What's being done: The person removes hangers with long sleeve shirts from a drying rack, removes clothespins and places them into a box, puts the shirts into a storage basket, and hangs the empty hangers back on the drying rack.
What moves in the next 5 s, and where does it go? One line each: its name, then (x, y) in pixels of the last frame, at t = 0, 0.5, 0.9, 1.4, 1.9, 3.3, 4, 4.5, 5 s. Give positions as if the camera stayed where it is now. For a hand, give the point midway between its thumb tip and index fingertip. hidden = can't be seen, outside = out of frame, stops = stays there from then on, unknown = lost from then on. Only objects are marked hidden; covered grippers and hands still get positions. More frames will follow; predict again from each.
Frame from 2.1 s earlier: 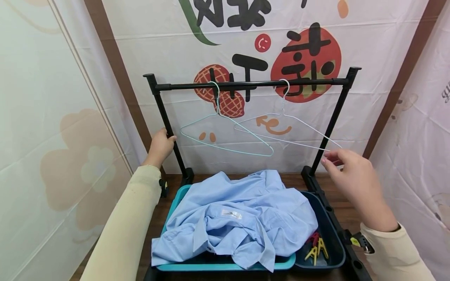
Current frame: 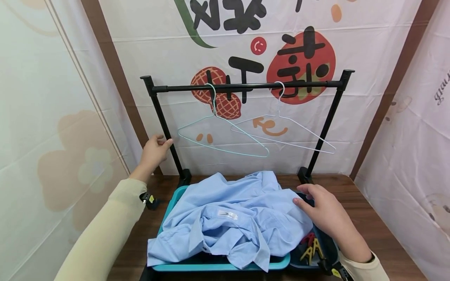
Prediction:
left hand: (159, 136) (165, 164) (170, 193) (182, 214) (186, 221) (202, 215) (207, 218) (209, 221) (208, 201)
right hand: (286, 194) (285, 197) (283, 199) (274, 207) (271, 217) (212, 210) (211, 222) (212, 226) (213, 206)

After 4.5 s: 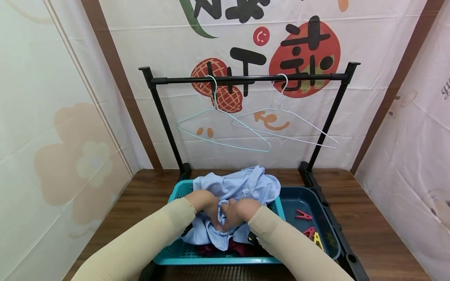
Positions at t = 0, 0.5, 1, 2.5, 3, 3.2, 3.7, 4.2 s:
light blue long-sleeve shirt: (231, 206) (228, 210) (227, 210) (228, 203) (228, 203) (227, 205) (226, 213) (228, 220)
left hand: (209, 215) (209, 195) (205, 174) (196, 164) (192, 170) (188, 179) (185, 212) (193, 240)
right hand: (212, 220) (214, 201) (243, 166) (253, 164) (254, 171) (253, 179) (250, 202) (245, 232)

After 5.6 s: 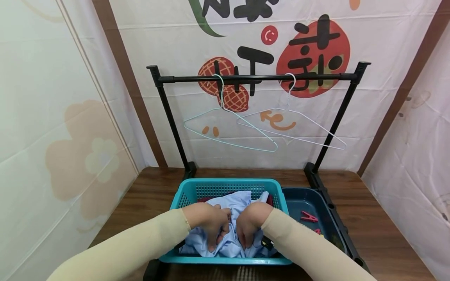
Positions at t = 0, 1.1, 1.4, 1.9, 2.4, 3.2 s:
left hand: (206, 245) (200, 231) (201, 227) stops
right hand: (239, 247) (233, 234) stops

